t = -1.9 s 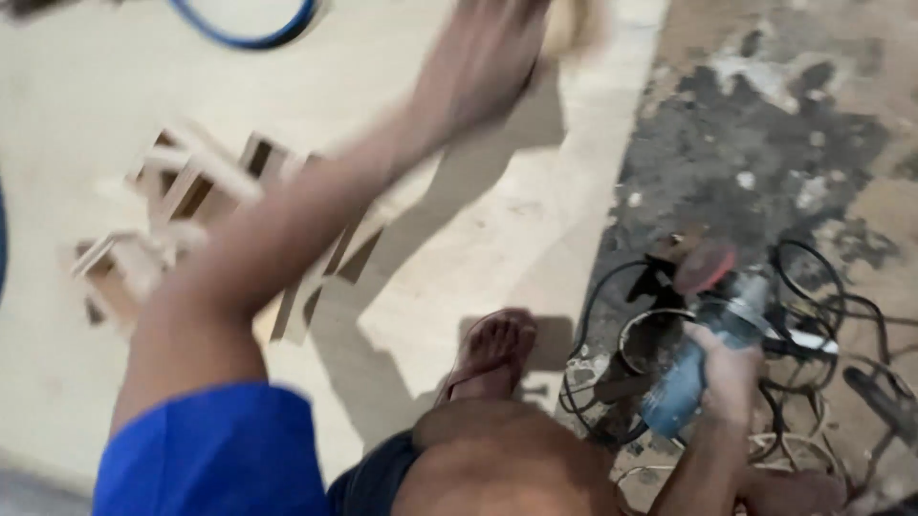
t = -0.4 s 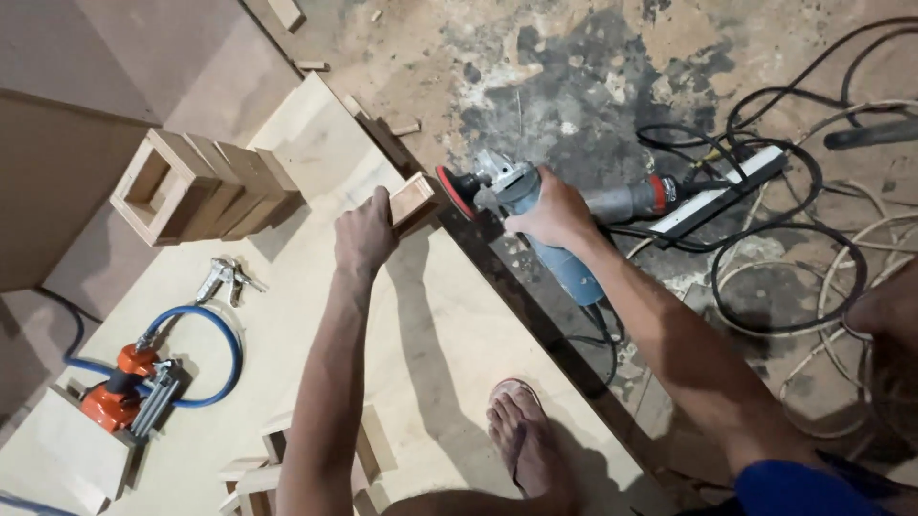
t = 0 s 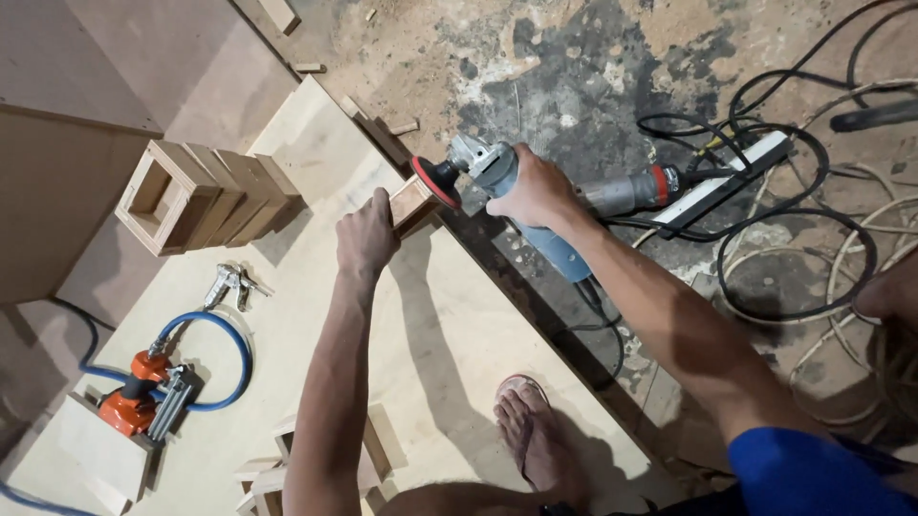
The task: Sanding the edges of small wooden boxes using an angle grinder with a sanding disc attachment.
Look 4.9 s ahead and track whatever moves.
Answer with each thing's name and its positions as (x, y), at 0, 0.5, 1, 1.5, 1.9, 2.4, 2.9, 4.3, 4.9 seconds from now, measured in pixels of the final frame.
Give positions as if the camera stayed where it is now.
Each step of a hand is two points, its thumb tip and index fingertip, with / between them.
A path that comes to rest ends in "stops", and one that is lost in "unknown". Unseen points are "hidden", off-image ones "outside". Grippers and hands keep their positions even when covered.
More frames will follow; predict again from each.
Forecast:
blue angle grinder with red sanding disc: (521, 205) (528, 202) (519, 197) (525, 200) (519, 200) (513, 199) (537, 214) (586, 247) (566, 229)
small rectangular wooden box: (410, 205) (407, 206) (404, 210) (408, 211) (403, 214) (402, 215) (405, 213) (372, 227) (392, 215)
left hand: (403, 229)/(380, 213) (403, 232)/(379, 218) (398, 234)/(378, 219) (392, 241)/(376, 222) (391, 242)/(375, 222) (391, 239)/(376, 222) (394, 239)/(374, 223) (390, 240)/(360, 236) (390, 235)/(368, 222)
right hand: (483, 206)/(509, 161) (498, 208)/(522, 166) (485, 204)/(508, 161) (501, 208)/(523, 167) (491, 209)/(515, 169) (482, 206)/(501, 161) (510, 220)/(529, 183) (553, 246)/(580, 210) (528, 231)/(559, 188)

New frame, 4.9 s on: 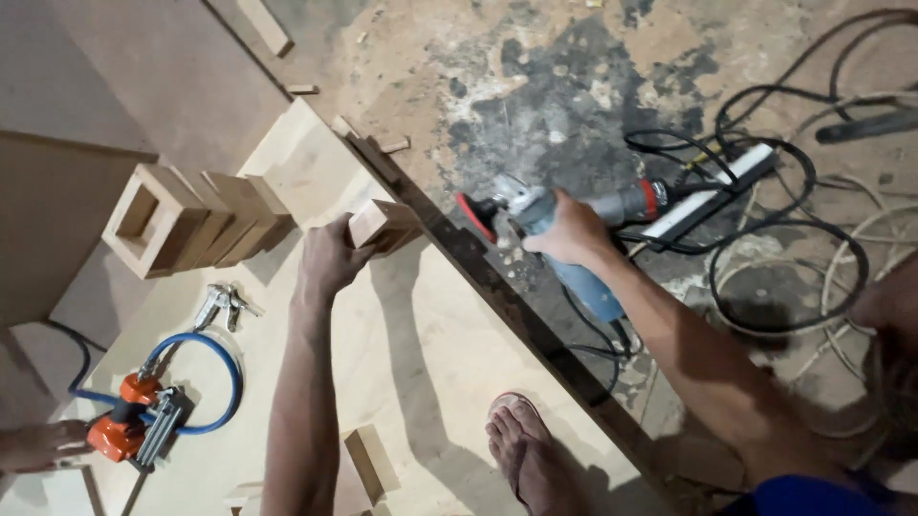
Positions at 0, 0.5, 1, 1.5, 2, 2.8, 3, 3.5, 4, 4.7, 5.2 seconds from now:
blue angle grinder with red sanding disc: (556, 241) (509, 213) (494, 215) (500, 220) (493, 216) (491, 214) (494, 216) (549, 242) (564, 240) (510, 214) (512, 215)
left hand: (380, 248)/(358, 236) (382, 241)/(361, 232) (381, 238)/(361, 231) (385, 238)/(361, 232) (381, 239)/(361, 230) (380, 242)/(360, 231) (382, 242)/(361, 232) (376, 258)/(351, 240) (395, 261)/(375, 234) (398, 255)/(384, 225) (394, 258)/(380, 229)
right hand: (518, 243)/(549, 199) (472, 226)/(498, 171) (457, 230)/(482, 178) (468, 227)/(489, 184) (460, 225)/(483, 179) (464, 223)/(480, 176) (467, 225)/(486, 177) (515, 251)/(540, 217) (530, 244)/(554, 206) (472, 226)/(498, 176) (480, 224)/(505, 183)

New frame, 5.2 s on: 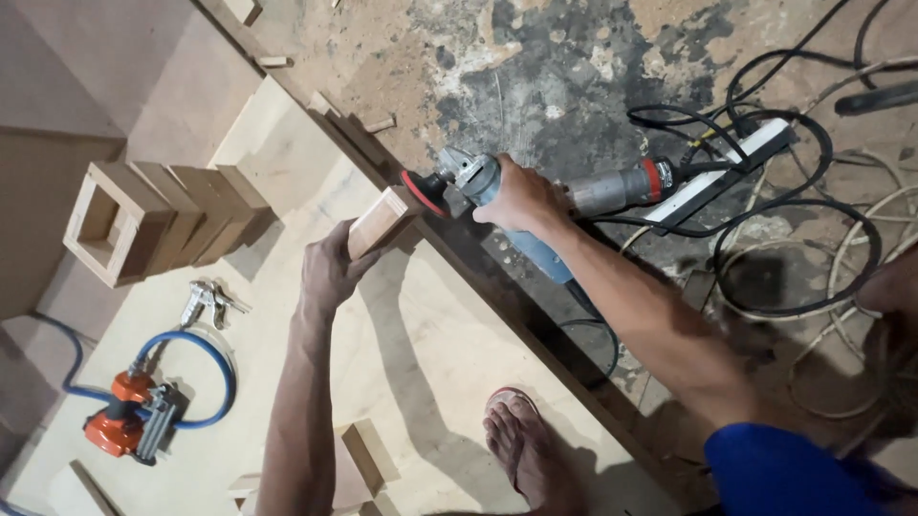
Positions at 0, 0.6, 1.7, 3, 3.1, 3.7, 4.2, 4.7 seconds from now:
blue angle grinder with red sanding disc: (505, 205) (498, 205) (510, 217) (564, 237) (556, 234) (485, 218) (492, 216) (472, 211)
left hand: (380, 256)/(364, 224) (383, 256)/(366, 226) (382, 258)/(364, 228) (364, 248)/(341, 221) (365, 245)/(342, 214) (366, 243)/(340, 227) (362, 250)/(341, 229) (361, 249)/(339, 232)
right hand: (471, 218)/(496, 170) (464, 219)/(488, 169) (483, 225)/(503, 182) (522, 240)/(551, 190) (516, 236)/(544, 185) (447, 233)/(474, 172) (460, 229)/(483, 178) (442, 222)/(463, 168)

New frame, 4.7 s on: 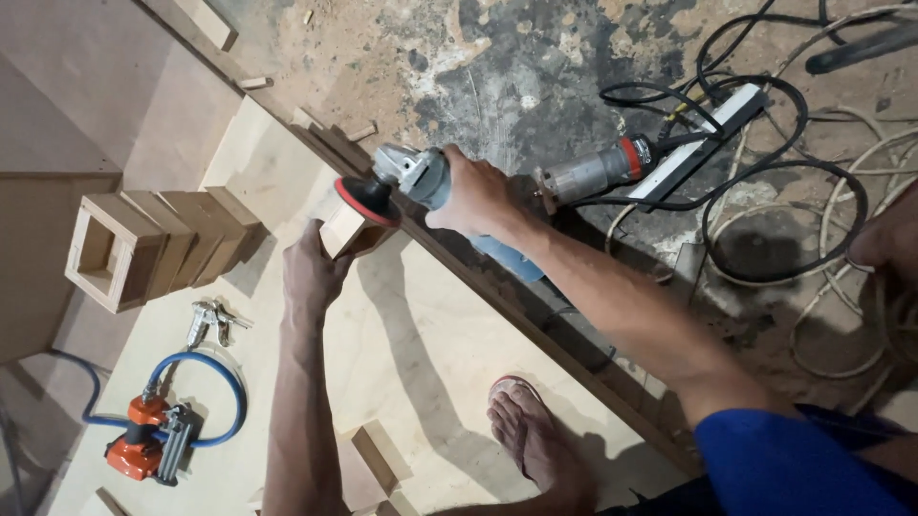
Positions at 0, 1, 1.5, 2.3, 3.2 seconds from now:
blue angle grinder with red sanding disc: (453, 202) (464, 209) (469, 216) (457, 209) (583, 243)
small rectangular wooden box: (351, 231) (352, 231) (350, 229) (349, 231) (324, 275)
left hand: (350, 250)/(327, 236) (349, 255)/(329, 238) (351, 252)/(330, 237) (352, 252)/(329, 239) (336, 300)/(304, 284)
right hand: (424, 215)/(440, 161) (444, 222)/(459, 168) (447, 229)/(459, 177) (434, 226)/(443, 171) (555, 253)/(559, 212)

